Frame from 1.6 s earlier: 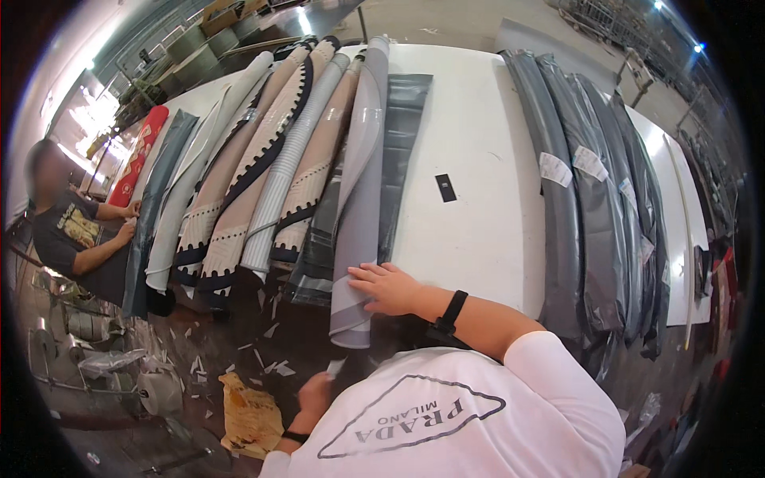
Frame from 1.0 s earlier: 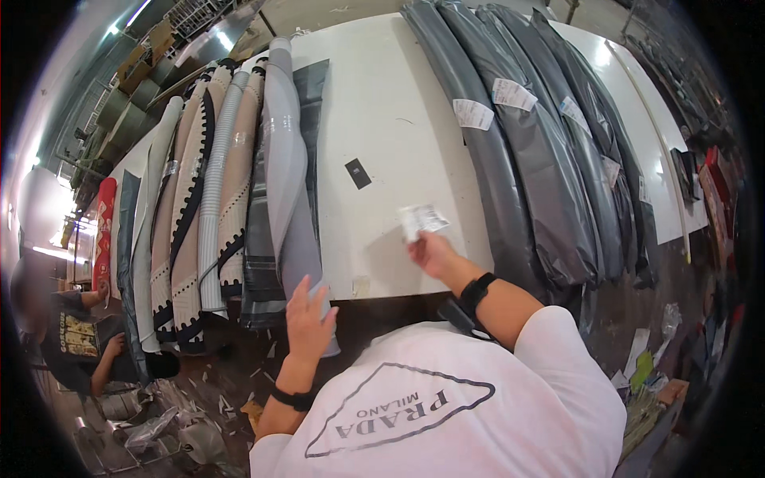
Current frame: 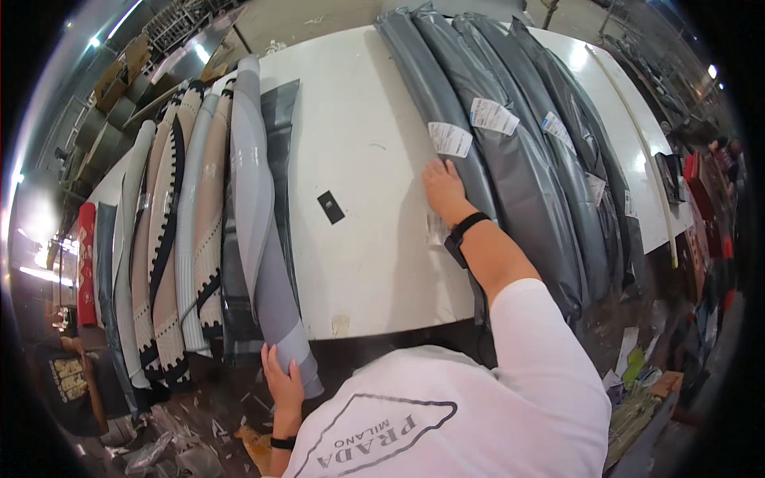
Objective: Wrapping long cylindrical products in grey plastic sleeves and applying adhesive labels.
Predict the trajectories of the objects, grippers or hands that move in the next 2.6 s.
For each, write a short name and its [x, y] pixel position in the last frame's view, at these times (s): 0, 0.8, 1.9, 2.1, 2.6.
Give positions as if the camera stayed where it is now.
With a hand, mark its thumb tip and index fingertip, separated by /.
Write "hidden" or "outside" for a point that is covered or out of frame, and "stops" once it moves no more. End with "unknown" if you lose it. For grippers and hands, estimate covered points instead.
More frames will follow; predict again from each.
left hand: [293, 364]/[273, 348] [292, 327]/[257, 301] [267, 246]/[240, 228] [268, 248]/[239, 230] [268, 253]/[235, 232]
right hand: [427, 187]/[426, 172] [476, 196]/[491, 166] [486, 206]/[509, 179] [485, 209]/[507, 181] [485, 212]/[506, 183]

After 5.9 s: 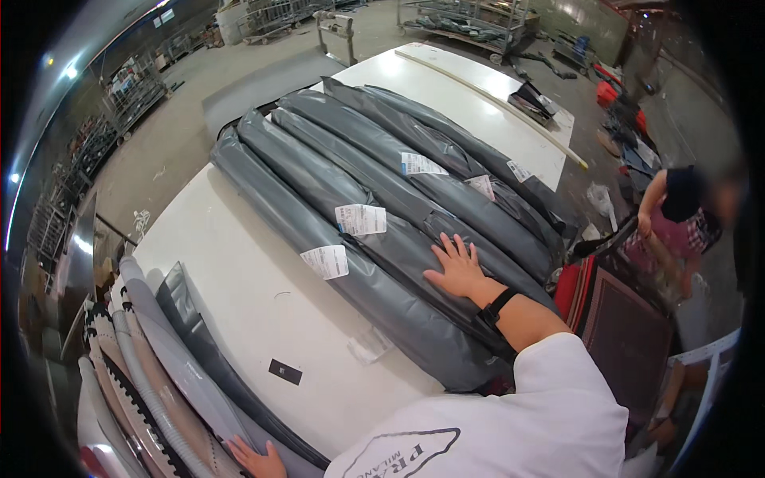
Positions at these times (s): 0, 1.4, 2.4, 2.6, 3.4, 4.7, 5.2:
left hand: [268, 440]/[232, 439] [272, 430]/[241, 426] outside outside outside unknown
right hand: [429, 274]/[438, 247] [445, 222]/[437, 209] [409, 258]/[401, 244] [410, 240]/[401, 227] [403, 209]/[391, 194] [435, 231]/[428, 214] [440, 235]/[435, 217]

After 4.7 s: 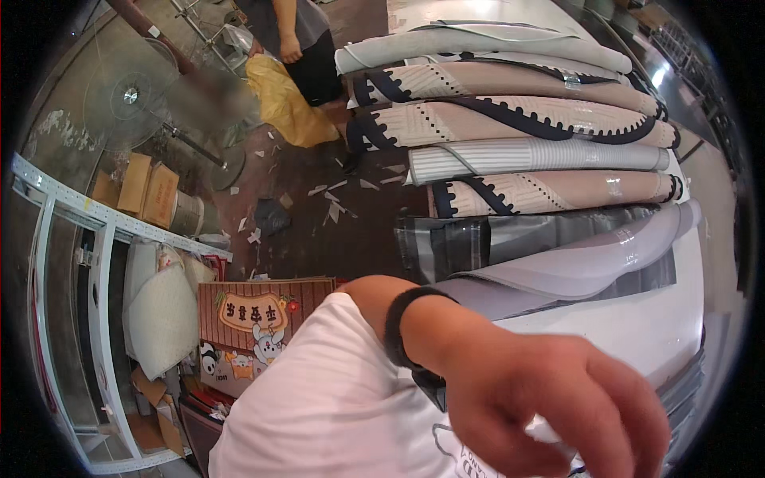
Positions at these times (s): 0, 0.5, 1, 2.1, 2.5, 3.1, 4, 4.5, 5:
left hand: [559, 475]/outside [598, 471]/outside [599, 463]/outside [510, 356]/[541, 334] [503, 350]/[531, 338] [544, 305]/[569, 273] [511, 298]/[540, 263] [506, 295]/[536, 259] [524, 313]/[545, 281]

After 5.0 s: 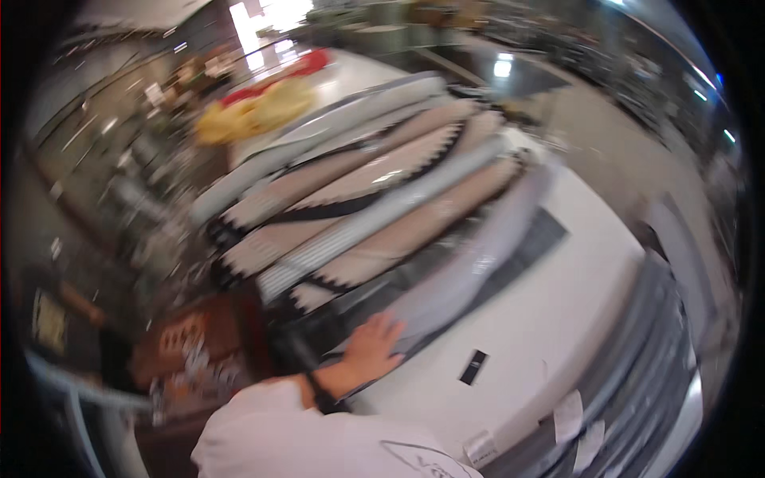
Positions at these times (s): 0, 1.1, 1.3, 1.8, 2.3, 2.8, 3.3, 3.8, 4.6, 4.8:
lavender-grey rolled rug: [454, 284] [454, 284] [454, 284] [420, 296] [382, 334] [318, 388] [257, 351] [258, 380] [255, 412] [253, 409]
grey plastic sleeve: [496, 281] [496, 281] [496, 281] [496, 281] [496, 281] [496, 281] [496, 281] [433, 292] [439, 304] [418, 314]
left hand: [398, 356]/[399, 323] [398, 355]/[400, 322] [397, 359]/[400, 324] [330, 405]/[321, 360] [291, 418]/[293, 370] [210, 470]/[198, 432] [193, 411]/[218, 371] [197, 438]/[208, 407] [176, 446]/[183, 414] [180, 442]/[187, 410]
right hand: outside [565, 472]/[576, 464] outside outside [505, 434]/[536, 417] [365, 375]/[352, 362] [212, 430]/[228, 398] [348, 336]/[362, 324] [372, 353]/[370, 347] [346, 364]/[342, 357]

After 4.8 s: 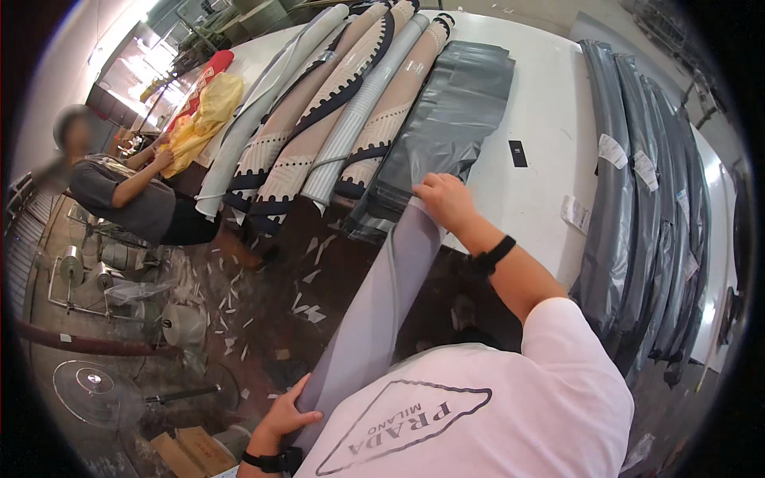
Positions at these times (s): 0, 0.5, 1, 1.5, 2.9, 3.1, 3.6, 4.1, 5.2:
lavender-grey rolled rug: [377, 305] [385, 299] [392, 291] [392, 269] [398, 288] [397, 256] [399, 233] [396, 230] [400, 235]
grey plastic sleeve: [460, 119] [466, 126] [470, 124] [447, 134] [444, 152] [439, 130] [434, 124] [437, 125] [445, 126]
left hand: [323, 417]/[308, 375] [332, 399]/[319, 358] [341, 395]/[328, 353] [345, 385]/[333, 349] [373, 328]/[361, 296] [358, 367]/[354, 325] [367, 333]/[360, 307] [355, 359]/[367, 327] [373, 359]/[353, 319]
right hand: [434, 189]/[427, 185] [432, 245]/[431, 247] [444, 183]/[442, 174] [437, 220]/[438, 217] [417, 295]/[405, 290] [434, 247]/[429, 245] [438, 244]/[434, 248] [452, 232]/[455, 225] [462, 233]/[466, 229]

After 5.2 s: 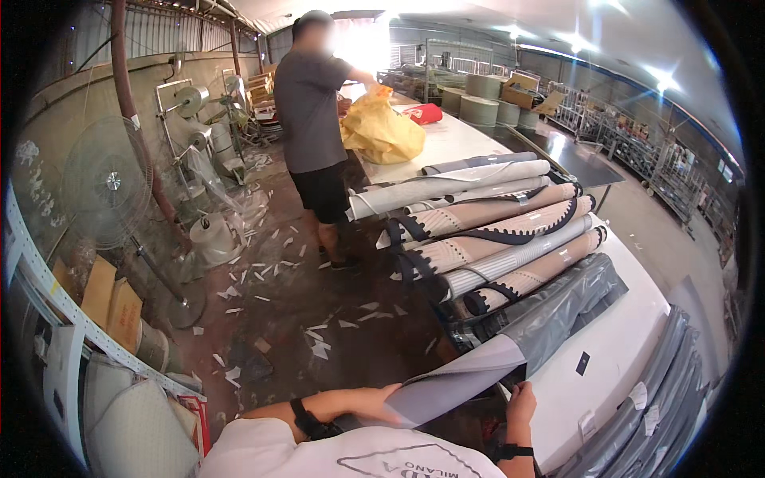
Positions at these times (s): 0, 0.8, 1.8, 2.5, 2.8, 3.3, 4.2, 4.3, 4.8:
lavender-grey rolled rug: [496, 358] [486, 359] [488, 326] [329, 219] [461, 231] [469, 355] [419, 402] stops
grey plastic sleeve: [562, 313] [563, 310] [554, 304] [367, 259] [435, 323] [405, 409] [329, 428] [330, 425] [334, 422]
left hand: [398, 423]/[399, 385] [389, 409]/[397, 395] [356, 394]/[377, 351] [272, 257]/[299, 198] [399, 276]/[424, 269] [407, 391]/[406, 395] [326, 431]/[327, 422] [328, 428]/[328, 422] [332, 420]/[334, 417]
right hand: [516, 388]/[520, 388] [514, 380]/[517, 369] [535, 319]/[512, 316] [459, 334]/[466, 283] [458, 341]/[473, 285] [506, 346]/[508, 338] [541, 330]/[536, 329] [541, 327]/[538, 327] [537, 338]/[534, 337]

